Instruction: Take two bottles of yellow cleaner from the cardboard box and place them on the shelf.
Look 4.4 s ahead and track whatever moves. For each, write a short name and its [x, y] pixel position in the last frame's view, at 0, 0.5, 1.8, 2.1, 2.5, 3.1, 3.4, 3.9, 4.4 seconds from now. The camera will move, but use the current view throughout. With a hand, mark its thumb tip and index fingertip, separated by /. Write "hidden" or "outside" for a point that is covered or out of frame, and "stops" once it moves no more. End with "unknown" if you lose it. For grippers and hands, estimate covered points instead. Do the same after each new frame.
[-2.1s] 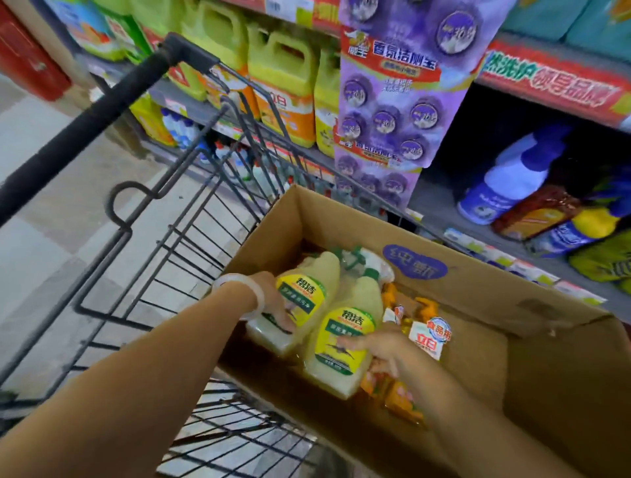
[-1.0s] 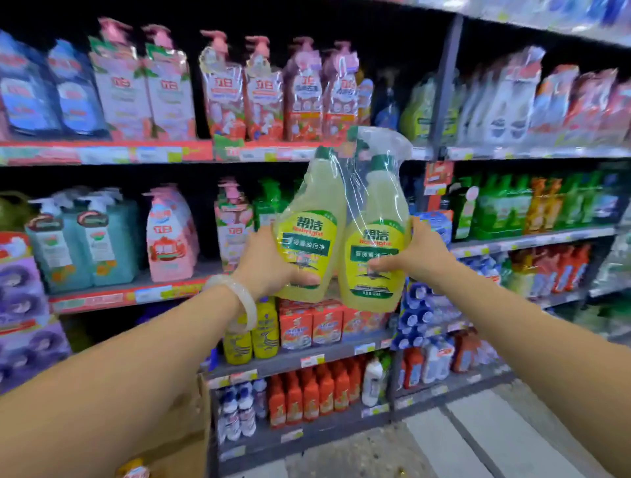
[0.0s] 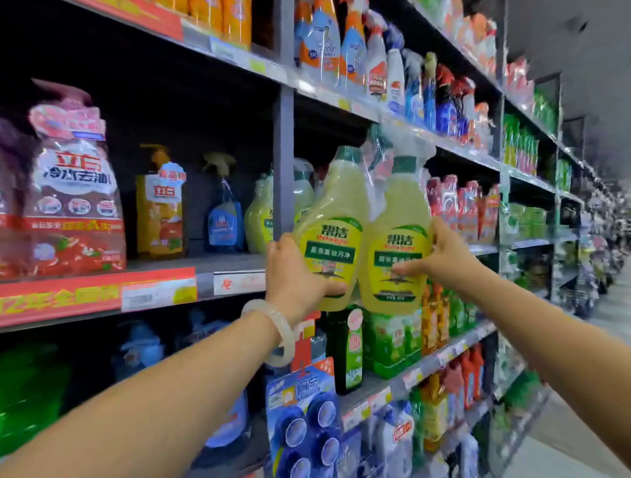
twin pack of yellow cleaner bottles: [365, 237] [326, 190] [313, 210] [311, 210] [307, 212] [311, 210] [321, 209] hidden hidden
left hand: [352, 289]/[310, 246] [329, 227]/[294, 191] [296, 232]/[273, 197] [299, 245]/[273, 197] [293, 243]/[268, 203] [296, 243]/[280, 210] [308, 243]/[306, 235] outside unknown
right hand: [391, 273]/[407, 233] [345, 221]/[351, 197] [322, 227]/[329, 193] [320, 230]/[335, 190] [324, 224]/[334, 196] [329, 232]/[334, 205] [324, 249]/[321, 230] [54, 402]/[46, 351] unknown

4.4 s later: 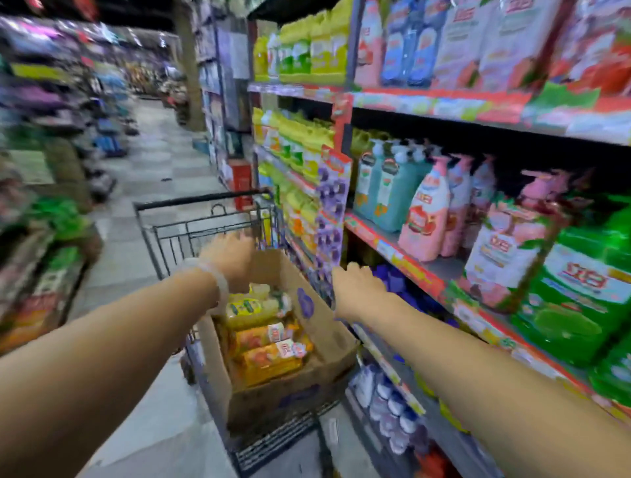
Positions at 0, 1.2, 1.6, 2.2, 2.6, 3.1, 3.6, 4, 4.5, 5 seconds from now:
twin pack of yellow cleaner bottles: [254, 307] [247, 298] [245, 305] [247, 285] [286, 272] outside hidden hidden hidden hidden
left hand: [246, 287]/[245, 253] [232, 294]/[234, 281] [237, 296]/[236, 286] [241, 277]/[245, 264] [272, 271]/[278, 249] outside/[452, 358] unknown
right hand: [335, 311]/[339, 276] [244, 311]/[265, 316] [238, 300]/[257, 321] [240, 287]/[260, 305] [275, 282]/[320, 306] outside unknown

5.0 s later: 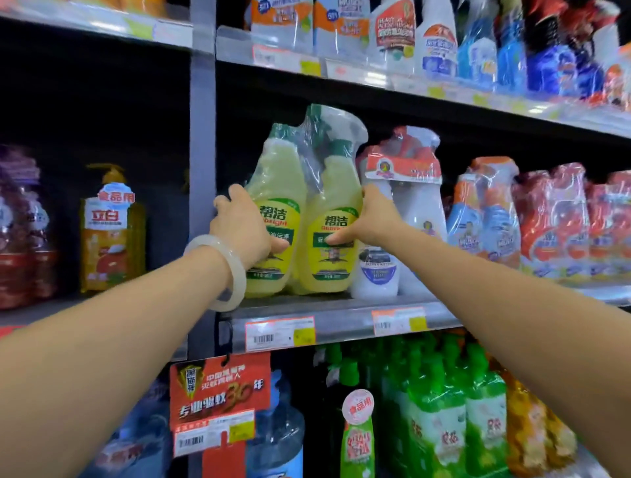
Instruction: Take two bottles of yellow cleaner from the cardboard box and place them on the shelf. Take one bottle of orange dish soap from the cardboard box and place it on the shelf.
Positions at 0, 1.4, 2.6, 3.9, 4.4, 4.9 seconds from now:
twin pack of yellow cleaner bottles: [304, 215] [296, 233] [297, 233] hidden hidden hidden
left hand: [288, 243]/[243, 203] [264, 285]/[238, 192] [269, 282]/[246, 213] unknown
right hand: [319, 243]/[350, 204] [311, 280]/[345, 204] [314, 292]/[343, 214] unknown

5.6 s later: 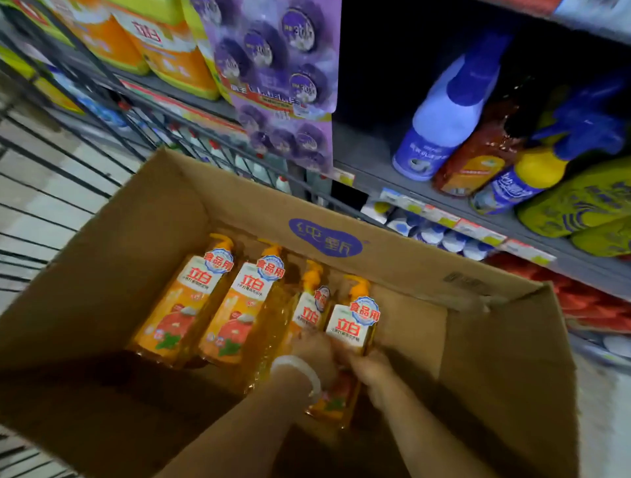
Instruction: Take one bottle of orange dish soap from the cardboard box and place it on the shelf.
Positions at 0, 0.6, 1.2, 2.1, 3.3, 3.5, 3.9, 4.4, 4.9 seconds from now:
orange dish soap pump bottle: [342, 357] [360, 403] hidden hidden hidden hidden hidden hidden hidden
left hand: [339, 355]/[319, 328] [384, 442]/[357, 384] unknown
right hand: [325, 344]/[332, 343] [344, 398]/[355, 390] unknown

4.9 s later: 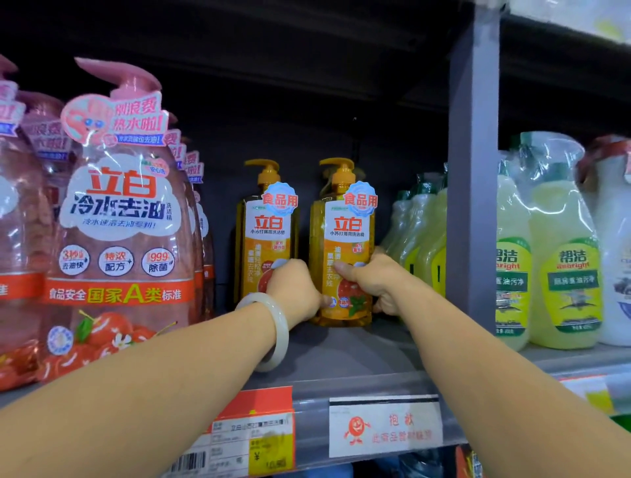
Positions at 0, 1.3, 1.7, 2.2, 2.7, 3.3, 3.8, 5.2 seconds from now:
orange dish soap pump bottle: [343, 254] hidden hidden hidden hidden hidden hidden [341, 229]

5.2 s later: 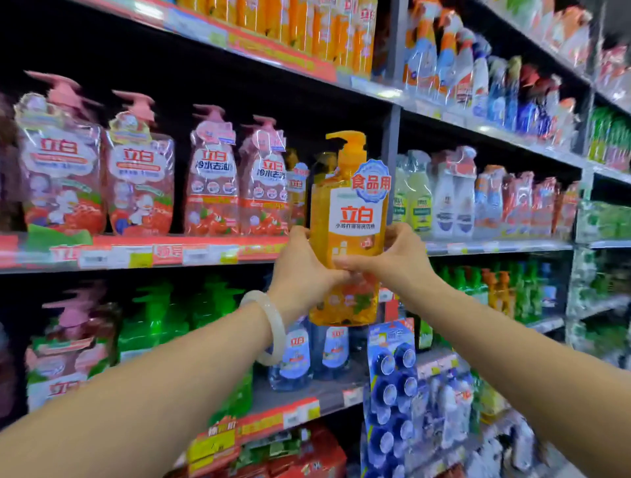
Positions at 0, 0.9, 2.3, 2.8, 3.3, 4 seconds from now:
orange dish soap pump bottle: [347, 241] [314, 198] [313, 197] hidden hidden hidden
left hand: [360, 277]/[322, 237] [319, 210]/[298, 197] [317, 214]/[303, 203] [171, 323]/[142, 297] unknown
right hand: [333, 262]/[369, 234] [309, 202]/[321, 194] [311, 216]/[321, 196] [198, 307]/[193, 267] unknown

